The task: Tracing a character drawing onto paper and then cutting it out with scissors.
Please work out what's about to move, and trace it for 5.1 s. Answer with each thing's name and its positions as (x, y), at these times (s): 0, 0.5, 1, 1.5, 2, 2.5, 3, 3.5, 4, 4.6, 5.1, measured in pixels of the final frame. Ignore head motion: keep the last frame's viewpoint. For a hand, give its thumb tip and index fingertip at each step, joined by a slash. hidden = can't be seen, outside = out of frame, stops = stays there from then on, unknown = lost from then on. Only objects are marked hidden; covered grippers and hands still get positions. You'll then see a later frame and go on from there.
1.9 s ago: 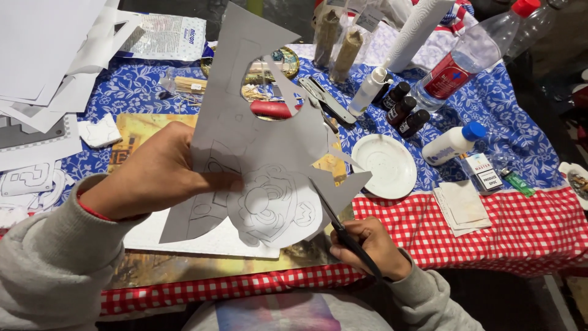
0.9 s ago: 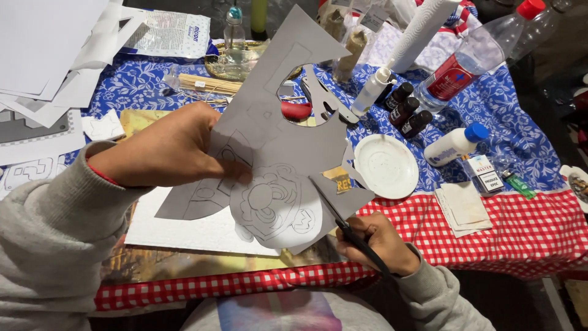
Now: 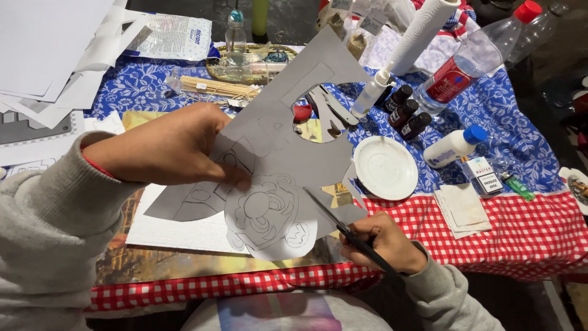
paper sheet with character drawing: (277, 161) (279, 167) (278, 173) (276, 176) (276, 177) (278, 179) (272, 187) (269, 184) (271, 183) (272, 188) (271, 192)
black-handled scissors: (345, 229) (345, 231) (348, 232) (349, 233) (348, 232) (349, 247) (342, 260) (341, 264) (340, 262) (338, 258) (337, 250)
left hand: (244, 188)/(262, 170) (248, 195)/(256, 177) (247, 197)/(264, 179) (246, 199)/(264, 181) (254, 202)/(264, 182) (247, 206)/(256, 190) (255, 225)/(262, 211) (253, 223)/(262, 209) (251, 223)/(262, 203) stops
right hand: (346, 255)/(348, 248) (348, 255)/(349, 245) (356, 255)/(359, 246) (357, 255)/(365, 247) (357, 256)/(365, 248) (347, 275)/(346, 267) (326, 272)/(313, 258) (321, 270)/(310, 261) (323, 267)/(312, 253) (327, 269)/(317, 254) (336, 269)/(331, 263)

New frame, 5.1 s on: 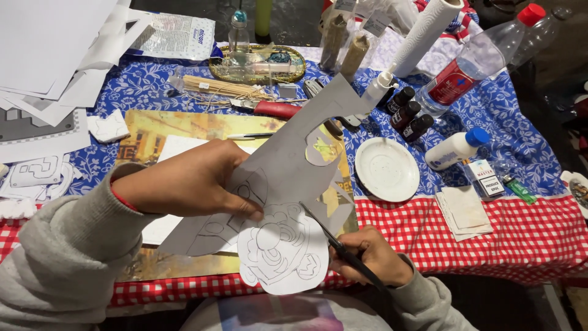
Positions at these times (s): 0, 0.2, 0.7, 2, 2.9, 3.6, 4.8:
paper sheet with character drawing: (276, 188) (278, 190) (278, 188) (279, 193) (278, 201) stops
black-handled scissors: (340, 248) (339, 245) (341, 239) (343, 234) stops
left hand: (257, 220)/(264, 198) (258, 218)/(254, 191) (263, 216)/(265, 194) (265, 215)/(276, 186) (269, 211)/(291, 186) stops
right hand: (339, 268)/(334, 261) (341, 270)/(340, 262) (347, 264)/(346, 257) (353, 258)/(350, 247) (357, 252)/(353, 244) (356, 252)/(355, 245) (355, 259)/(353, 250)

